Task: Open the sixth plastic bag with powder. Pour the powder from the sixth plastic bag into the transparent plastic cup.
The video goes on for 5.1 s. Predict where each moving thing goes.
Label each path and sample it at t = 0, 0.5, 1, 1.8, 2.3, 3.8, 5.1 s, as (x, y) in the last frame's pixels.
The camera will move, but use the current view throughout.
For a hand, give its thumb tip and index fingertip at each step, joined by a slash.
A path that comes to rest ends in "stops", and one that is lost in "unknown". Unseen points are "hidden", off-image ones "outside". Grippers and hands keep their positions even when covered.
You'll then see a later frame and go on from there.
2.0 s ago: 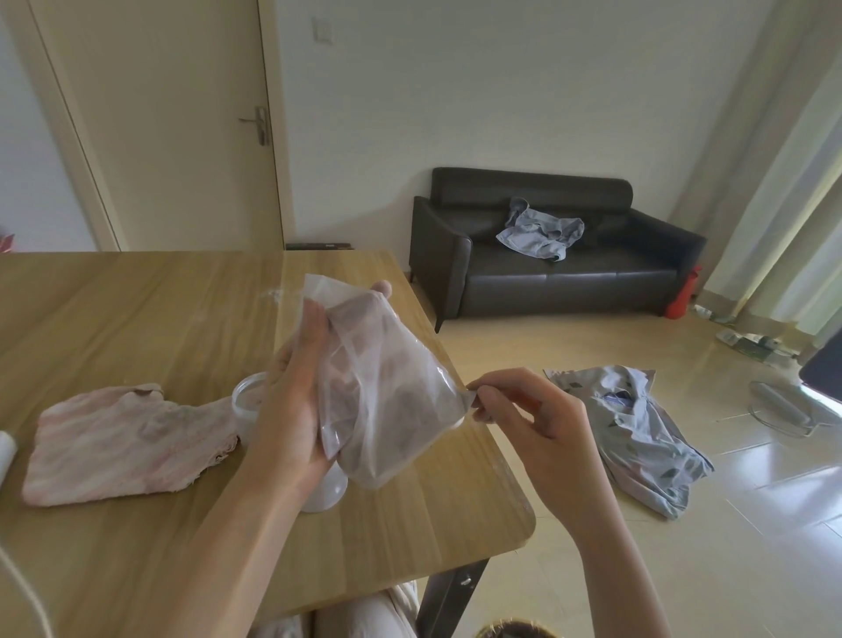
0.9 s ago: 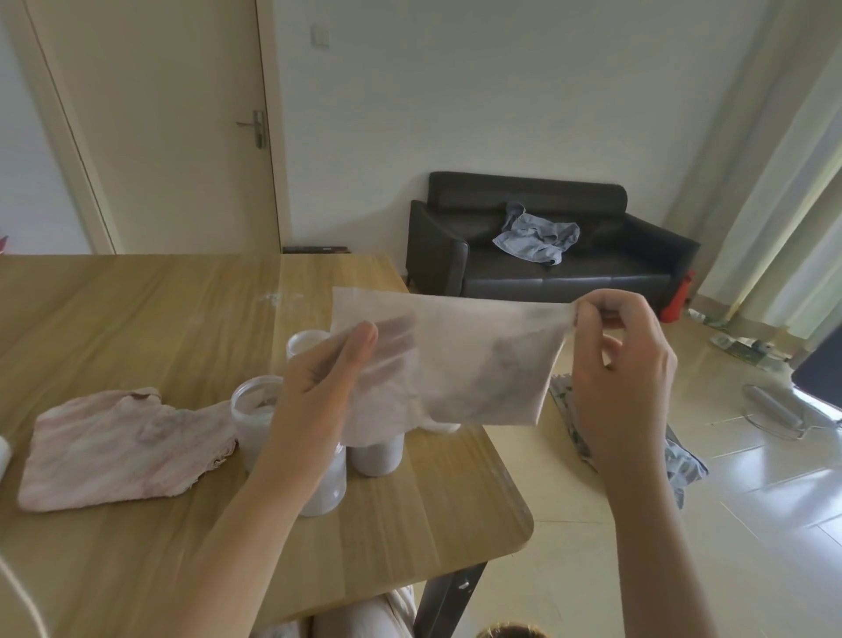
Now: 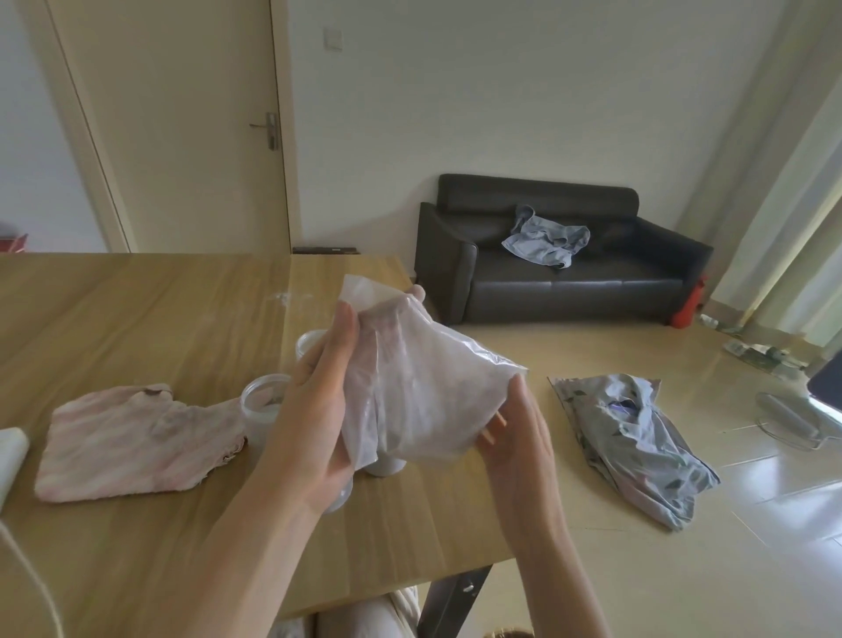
translucent plastic powder bag: (421, 376) (419, 368) (411, 352) (370, 344) (376, 342) (378, 343) (370, 348)
left hand: (347, 302)/(424, 297) (351, 325)/(376, 345) (345, 408)/(353, 377) (300, 395)/(316, 394) (310, 399)/(328, 401) (312, 407)/(333, 408) (311, 409)/(329, 406)
right hand: (508, 379)/(468, 375) (520, 338)/(499, 385) (506, 305)/(487, 349) (446, 269)/(430, 313) (455, 261)/(455, 305) (458, 269)/(436, 300) (444, 271)/(425, 298)

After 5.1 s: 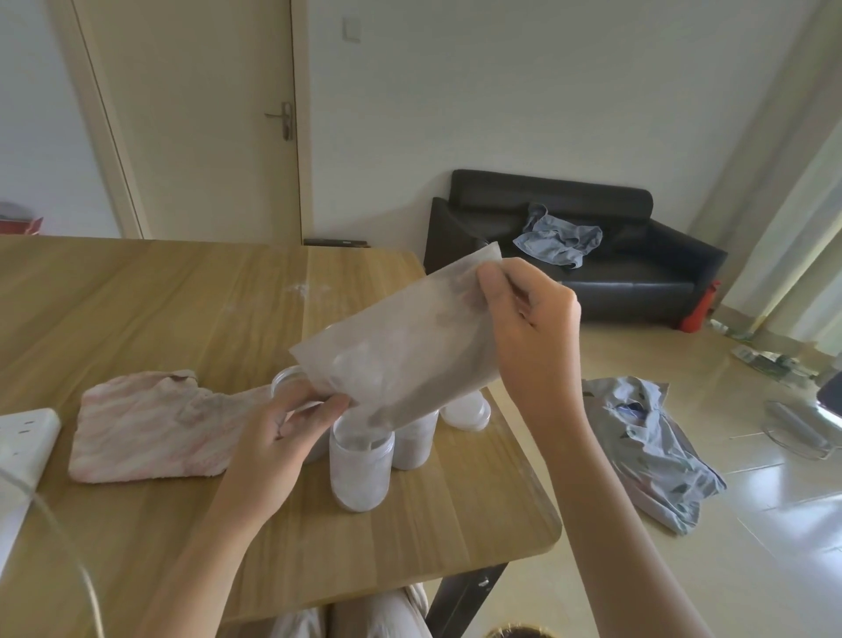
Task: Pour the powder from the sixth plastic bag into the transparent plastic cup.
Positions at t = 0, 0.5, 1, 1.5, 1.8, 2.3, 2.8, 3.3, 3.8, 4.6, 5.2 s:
right hand: (486, 268)/(467, 294) (489, 264)/(468, 284) (488, 263)/(467, 285) (489, 262)/(467, 280) (496, 263)/(474, 281) (488, 267)/(467, 288) (487, 266)/(467, 283) (487, 263)/(469, 281) (474, 266)/(457, 284) (472, 261)/(457, 278) (474, 260)/(461, 277)

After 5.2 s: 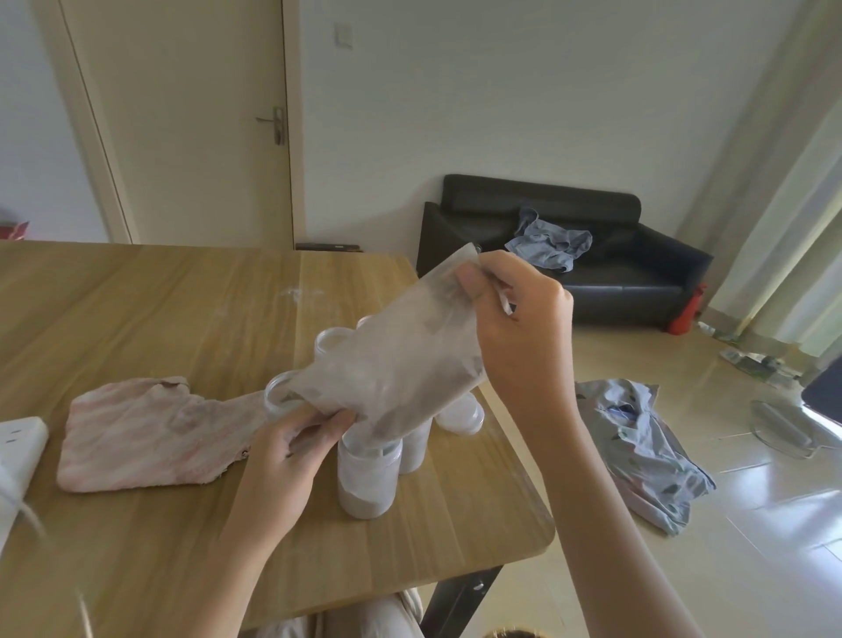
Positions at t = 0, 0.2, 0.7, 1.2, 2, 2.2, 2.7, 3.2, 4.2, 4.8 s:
left hand: (346, 417)/(362, 414) (344, 416)/(362, 414) (342, 419)/(359, 417) (342, 419)/(357, 423) (342, 419)/(355, 425) (349, 413)/(360, 420) (342, 424)/(357, 427) (342, 422)/(359, 426) (345, 421)/(356, 433) (338, 425)/(352, 430)
right hand: (467, 266)/(454, 283) (466, 266)/(453, 282) (454, 270)/(443, 284) (449, 271)/(434, 283) (440, 270)/(428, 280) (438, 269)/(427, 277) (450, 265)/(436, 272) (446, 266)/(435, 271) (446, 263)/(437, 268) (434, 262)/(427, 266)

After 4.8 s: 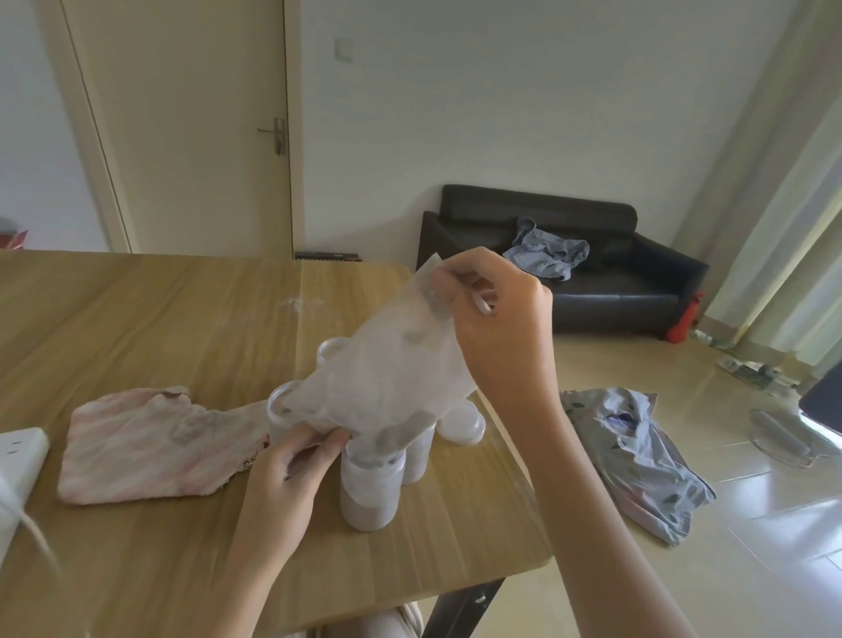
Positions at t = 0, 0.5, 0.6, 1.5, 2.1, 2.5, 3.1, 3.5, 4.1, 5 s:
translucent plastic powder bag: (389, 364) (384, 371) (385, 367) (389, 358) (380, 355) (374, 358) (371, 359) (370, 356) (372, 353) (362, 351)
left hand: (342, 436)/(356, 441) (360, 436)/(360, 442) (357, 433)/(362, 432) (356, 427)/(364, 422) (354, 428)/(367, 427) (352, 430)/(362, 425) (351, 435)/(361, 434) (351, 432)/(361, 431) (357, 430)/(362, 438) (351, 435)/(362, 426)
right hand: (438, 275)/(432, 279) (422, 282)/(416, 291) (431, 280)/(424, 287) (514, 325)/(501, 312) (510, 308)/(489, 297) (502, 300)/(480, 288) (496, 302)/(471, 296) (497, 297)/(471, 290) (450, 360)/(438, 315) (406, 357)/(417, 377)

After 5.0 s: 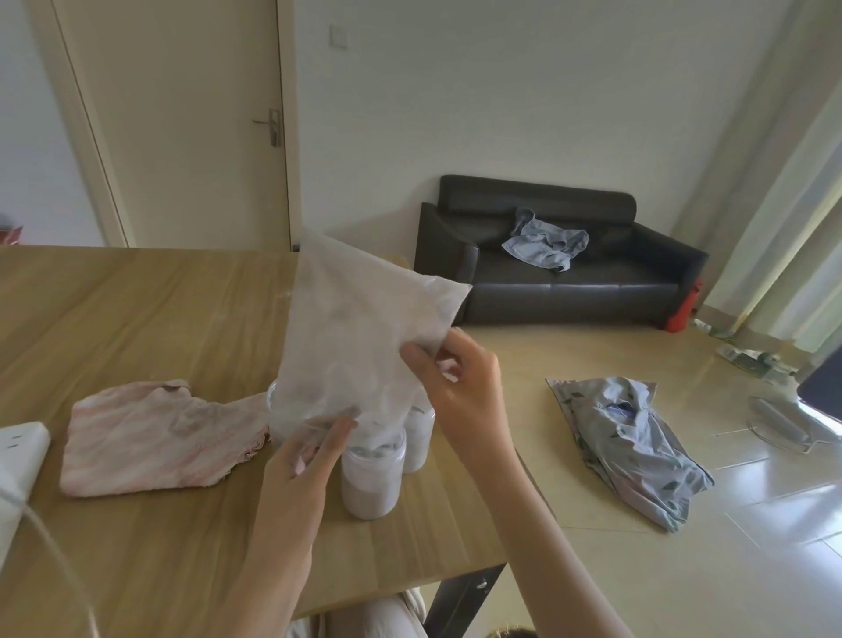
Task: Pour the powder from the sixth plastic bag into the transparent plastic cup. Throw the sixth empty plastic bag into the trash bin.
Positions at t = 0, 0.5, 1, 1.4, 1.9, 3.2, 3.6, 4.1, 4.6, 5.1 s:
translucent plastic powder bag: (360, 341) (362, 337) (360, 335) (361, 335) (351, 310) (380, 322) (524, 345) (654, 535) outside outside
left hand: (351, 424)/(362, 416) (352, 422)/(364, 418) (346, 421)/(360, 421) (349, 420)/(362, 417) (341, 404)/(358, 400) (368, 409)/(377, 393) (433, 441)/(449, 465) (590, 597)/(582, 591) outside outside
right hand: (405, 346)/(416, 366) (412, 339)/(422, 357) (413, 336)/(424, 352) (422, 327)/(425, 340) (462, 370)/(456, 331) (414, 389)/(398, 392) (541, 412)/(535, 421) (680, 604)/(678, 607) outside outside

